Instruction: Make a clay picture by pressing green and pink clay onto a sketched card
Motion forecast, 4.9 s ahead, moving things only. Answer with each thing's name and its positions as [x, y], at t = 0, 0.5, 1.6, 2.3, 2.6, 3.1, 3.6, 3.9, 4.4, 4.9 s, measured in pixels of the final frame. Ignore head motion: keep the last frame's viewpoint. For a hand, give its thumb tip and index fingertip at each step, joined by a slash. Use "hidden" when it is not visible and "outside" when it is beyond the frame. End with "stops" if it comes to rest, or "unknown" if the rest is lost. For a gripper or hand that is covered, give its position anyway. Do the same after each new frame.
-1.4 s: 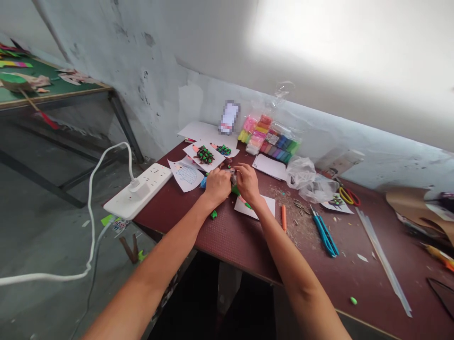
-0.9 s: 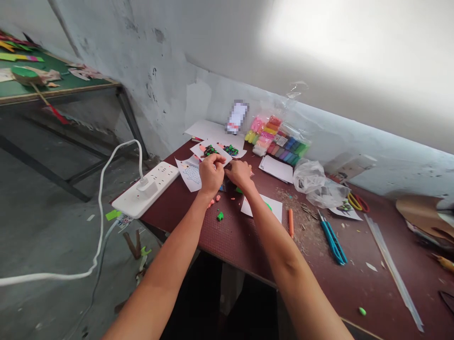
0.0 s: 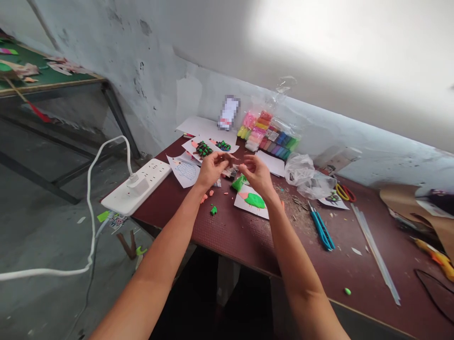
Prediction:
green clay in plastic wrapper: [238, 183] [232, 173] hidden hidden hidden hidden hidden hidden hidden hidden
brown clay in clear wrapper: [230, 161] [224, 160] [240, 173] stops
left hand: [231, 160]/[231, 157] [225, 160]/[222, 154] [240, 171]/[232, 164] [244, 173]/[233, 171] [247, 175]/[238, 174] [244, 173]/[238, 173] [245, 180]/[240, 176] [245, 178]/[239, 174] [244, 172]/[237, 170] [246, 176]/[239, 172]
right hand: [239, 166]/[242, 160] [225, 177]/[231, 166] [251, 170]/[247, 178] [244, 176]/[244, 178] [242, 177]/[245, 180] [242, 177]/[249, 180] [244, 176]/[245, 180] [240, 178]/[244, 181] [243, 175]/[247, 178] [238, 178]/[238, 178]

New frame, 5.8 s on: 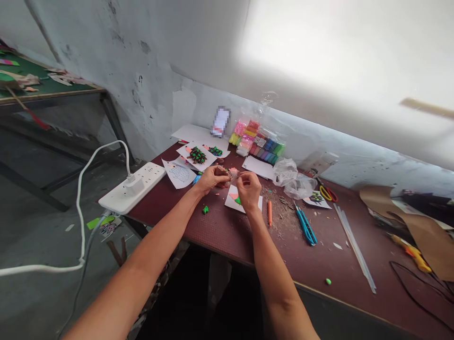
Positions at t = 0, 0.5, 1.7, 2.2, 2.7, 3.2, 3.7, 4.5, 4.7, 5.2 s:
brown clay in clear wrapper: [224, 176] [222, 191] [221, 195] [221, 197] [220, 196] [222, 200] stops
left hand: [234, 179]/[227, 174] [239, 182]/[239, 179] [242, 188]/[235, 192] [242, 189]/[233, 193] [238, 187]/[238, 186] [244, 194]/[240, 192] [243, 189]/[238, 192] stops
right hand: [239, 177]/[239, 179] [244, 182]/[243, 184] [235, 188]/[235, 190] [238, 191]/[237, 193] [243, 183]/[243, 186] [238, 183]/[241, 197] [240, 182]/[241, 193] [240, 184]/[241, 189] stops

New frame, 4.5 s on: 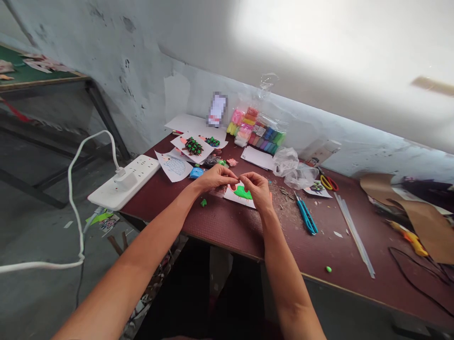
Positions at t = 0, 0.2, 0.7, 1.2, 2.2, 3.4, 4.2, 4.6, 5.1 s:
brown clay in clear wrapper: [220, 191] [220, 191] [219, 192] [218, 192] [216, 198] stops
small brown clay strip: [239, 178] [239, 179] [238, 179] [237, 181] [239, 196] stops
left hand: [241, 182]/[238, 185] [240, 182]/[238, 185] [240, 183]/[237, 186] [239, 185]/[236, 188] [232, 195]/[232, 194] [231, 196]/[231, 196] [230, 196]/[231, 197] stops
right hand: [239, 175]/[240, 180] [239, 175]/[240, 180] [238, 177]/[240, 181] [236, 179]/[239, 184] [238, 192]/[238, 199] [244, 194]/[239, 198] [246, 201]/[238, 198] stops

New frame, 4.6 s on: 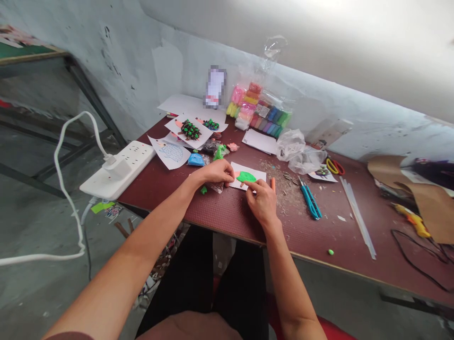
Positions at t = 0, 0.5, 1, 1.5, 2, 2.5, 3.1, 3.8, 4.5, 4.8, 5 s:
brown clay in clear wrapper: [217, 187] [218, 187] [218, 187] [220, 184] [220, 187] [220, 183] [220, 182] [224, 169] stops
left hand: [232, 183]/[232, 184] [231, 182]/[230, 186] [232, 182]/[230, 186] [243, 177]/[247, 173] [245, 185]/[248, 182] [247, 178]/[237, 183] [251, 174]/[239, 180] [237, 154]/[236, 160] [234, 146]/[231, 154] stops
right hand: [248, 188]/[240, 183] [250, 188]/[240, 183] [249, 189]/[239, 184] [247, 181]/[245, 181] [244, 180]/[242, 185] [243, 175]/[240, 181] [242, 173]/[241, 177] [228, 175]/[226, 181] [230, 171]/[229, 174] [225, 170]/[232, 174] [227, 170]/[227, 176]

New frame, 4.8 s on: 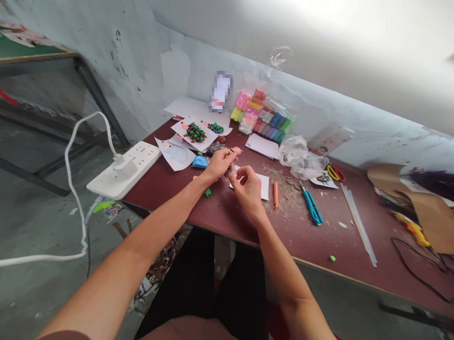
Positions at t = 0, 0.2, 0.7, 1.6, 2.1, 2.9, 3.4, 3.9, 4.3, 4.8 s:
brown clay in clear wrapper: [231, 171] [230, 170] [232, 169] [232, 171] [229, 178] [226, 179] stops
left hand: [237, 152]/[236, 159] [239, 150]/[234, 158] [237, 153]/[237, 161] [238, 157]/[236, 162] [253, 162]/[242, 173] [251, 171]/[240, 177] [250, 171]/[241, 175] [249, 172]/[241, 175] [252, 174]/[240, 180] [251, 177]/[242, 179]
right hand: [230, 173]/[236, 178] [231, 174]/[231, 179] [232, 173]/[228, 174] [228, 177]/[227, 180] [247, 167]/[245, 170] [245, 169]/[243, 173] [243, 172]/[241, 171] [242, 174]/[246, 175] stops

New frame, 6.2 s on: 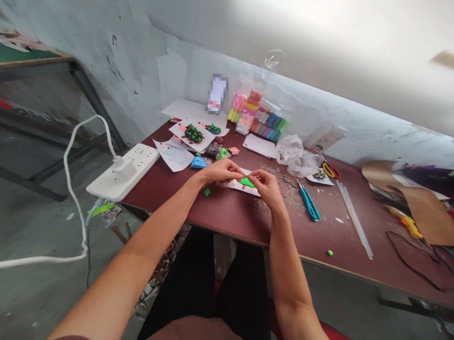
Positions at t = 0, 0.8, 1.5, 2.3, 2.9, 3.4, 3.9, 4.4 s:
brown clay in clear wrapper: [223, 182] [226, 188] stops
small brown clay strip: [248, 177] [252, 189] stops
left hand: [244, 179]/[242, 181] [239, 186]/[239, 186] stops
right hand: [247, 175]/[248, 179] [254, 188]/[252, 190] [253, 189]/[252, 189] [256, 194]/[247, 191] [258, 197]/[248, 192] [257, 190]/[247, 190] [259, 190]/[252, 189] [252, 191]/[248, 192]

